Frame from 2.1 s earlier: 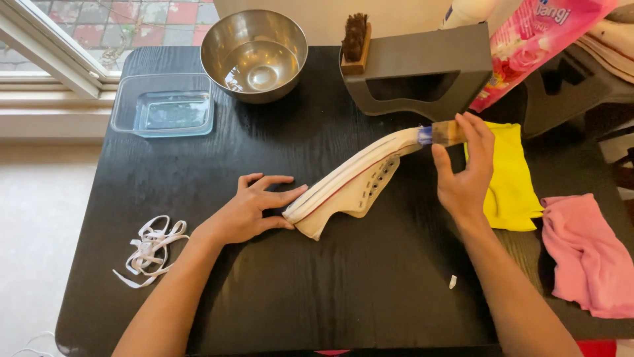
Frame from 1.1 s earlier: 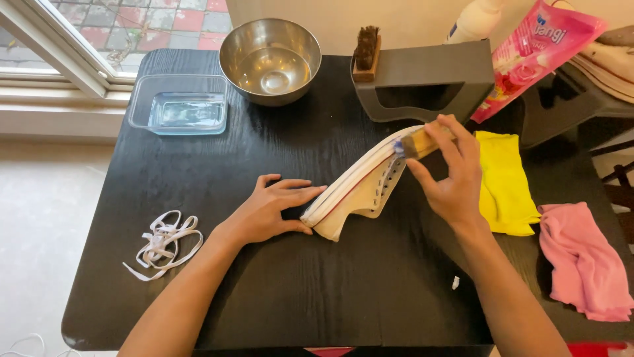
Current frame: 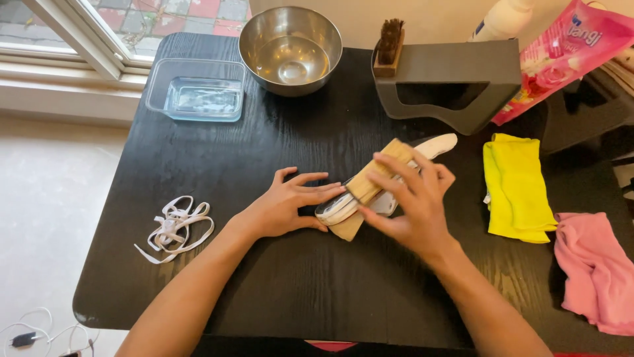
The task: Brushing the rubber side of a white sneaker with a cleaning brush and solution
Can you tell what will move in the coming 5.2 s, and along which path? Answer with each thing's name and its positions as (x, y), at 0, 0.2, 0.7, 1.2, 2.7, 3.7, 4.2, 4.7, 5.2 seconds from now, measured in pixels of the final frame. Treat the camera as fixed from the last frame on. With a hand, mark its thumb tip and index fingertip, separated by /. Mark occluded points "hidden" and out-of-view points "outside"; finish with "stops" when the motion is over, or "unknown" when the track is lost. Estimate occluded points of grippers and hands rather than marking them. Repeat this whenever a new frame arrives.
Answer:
white canvas sneaker: (376, 195) (373, 194) (382, 197) (389, 178) (383, 179) (380, 184) (379, 184) stops
wooden brush with blue bristles: (380, 171) (423, 150) (383, 175) (340, 213) (394, 175) (461, 142) (451, 145) (444, 145) (451, 141)
right hand: (356, 205)/(368, 175) (395, 172)/(419, 146) (360, 209)/(394, 169) (328, 246)/(349, 219) (368, 202)/(413, 181) (432, 155)/(480, 142) (424, 160)/(467, 139) (414, 166)/(447, 143) (420, 161)/(454, 137)

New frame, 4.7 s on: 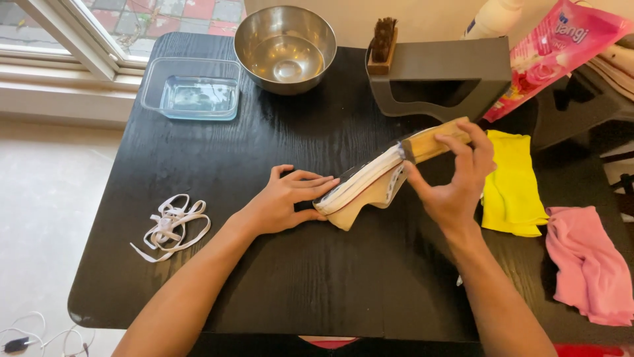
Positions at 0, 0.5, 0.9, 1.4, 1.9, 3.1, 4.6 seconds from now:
white canvas sneaker: (369, 183) (370, 181) (372, 178) (376, 185) (377, 187) (373, 183) (393, 166)
wooden brush with blue bristles: (436, 140) (443, 136) (426, 145) (390, 163) (390, 165) (433, 142) (350, 194)
right hand: (407, 161)/(439, 137) (413, 156)/(446, 131) (396, 169)/(424, 143) (365, 195)/(386, 166) (363, 197)/(380, 167) (403, 161)/(425, 139) (333, 228)/(342, 200)

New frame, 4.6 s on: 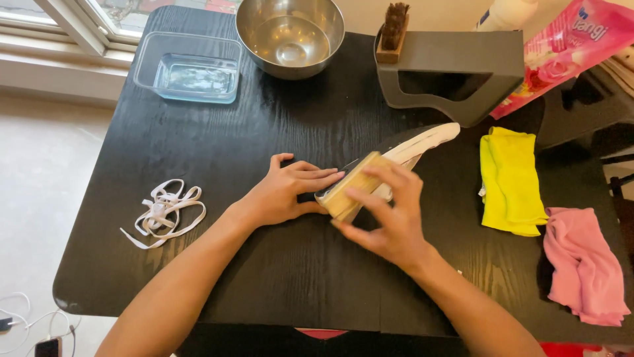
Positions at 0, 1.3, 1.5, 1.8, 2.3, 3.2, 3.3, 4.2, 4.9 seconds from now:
white canvas sneaker: (398, 159) (389, 165) (386, 162) (395, 153) (396, 152) (385, 178) (404, 152) (392, 164) (394, 155)
wooden brush with blue bristles: (355, 186) (331, 209) (379, 173) (363, 182) (359, 185) (398, 157) (362, 182) (338, 201) (356, 189)
right hand: (335, 221)/(347, 192) (321, 236)/(317, 219) (354, 201)/(369, 175) (348, 212)/(357, 189) (342, 220)/(351, 190) (370, 187)/(396, 156) (345, 217)/(358, 184) (328, 229)/(326, 209) (337, 219)/(345, 195)

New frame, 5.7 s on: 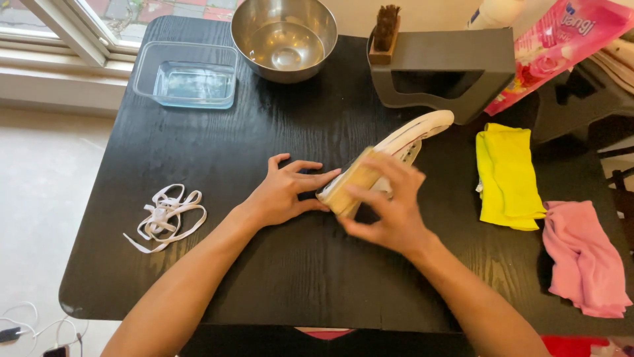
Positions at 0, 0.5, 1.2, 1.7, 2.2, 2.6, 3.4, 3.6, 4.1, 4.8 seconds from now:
white canvas sneaker: (391, 149) (375, 168) (376, 168) (375, 172) (370, 173) (369, 175) (370, 172) (369, 173) (365, 175) (368, 181)
wooden brush with blue bristles: (353, 183) (462, 122) (442, 129) (436, 133) (423, 139) (407, 148) (414, 143) (418, 140) (403, 149) (389, 154)
right hand: (338, 216)/(344, 189) (447, 133)/(474, 116) (415, 147)/(444, 123) (401, 155)/(429, 130) (389, 162)/(417, 137) (374, 172)/(401, 145) (381, 166)/(409, 136) (385, 164)/(413, 134) (374, 176)/(394, 144) (361, 183)/(379, 151)

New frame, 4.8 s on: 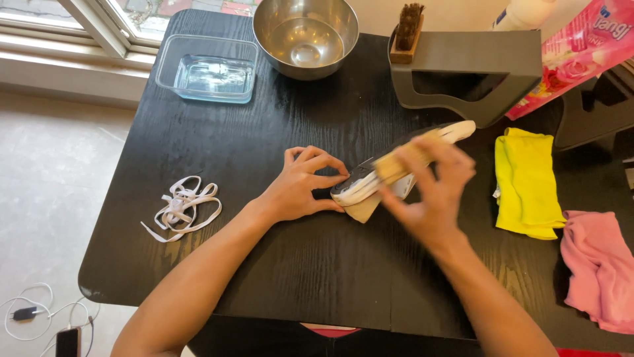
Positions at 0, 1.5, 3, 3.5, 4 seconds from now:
white canvas sneaker: (384, 182) (391, 187) (386, 168) (388, 163) (384, 167)
wooden brush with blue bristles: (408, 156) (413, 152) (423, 131) (427, 115) (418, 116)
left hand: (345, 210)/(344, 180) (355, 197)/(355, 173) (343, 206)/(342, 167) (343, 203)/(346, 161) (340, 201)/(350, 163)
right hand: (378, 184)/(398, 152) (388, 186)/(412, 152) (401, 162)/(420, 127) (409, 149)/(415, 105) (395, 147)/(406, 109)

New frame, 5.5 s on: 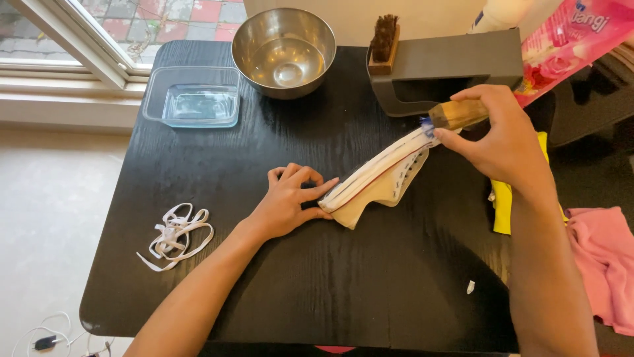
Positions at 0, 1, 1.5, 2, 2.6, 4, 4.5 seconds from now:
white canvas sneaker: (379, 178) (371, 171) (367, 168) stops
wooden brush with blue bristles: (456, 115) (467, 116) (465, 117) (467, 116) (473, 134) (500, 153) hidden
left hand: (328, 215)/(338, 184) (309, 211)/(320, 183) (306, 209)/(316, 178) (306, 209)/(318, 179) (311, 215)/(322, 176) (305, 210)/(320, 183) (306, 211)/(317, 175)
right hand: (441, 133)/(455, 100) (460, 123)/(474, 103) (464, 122)/(470, 103) (465, 124)/(470, 100) (478, 139)/(487, 121) (478, 187)/(546, 149) unknown

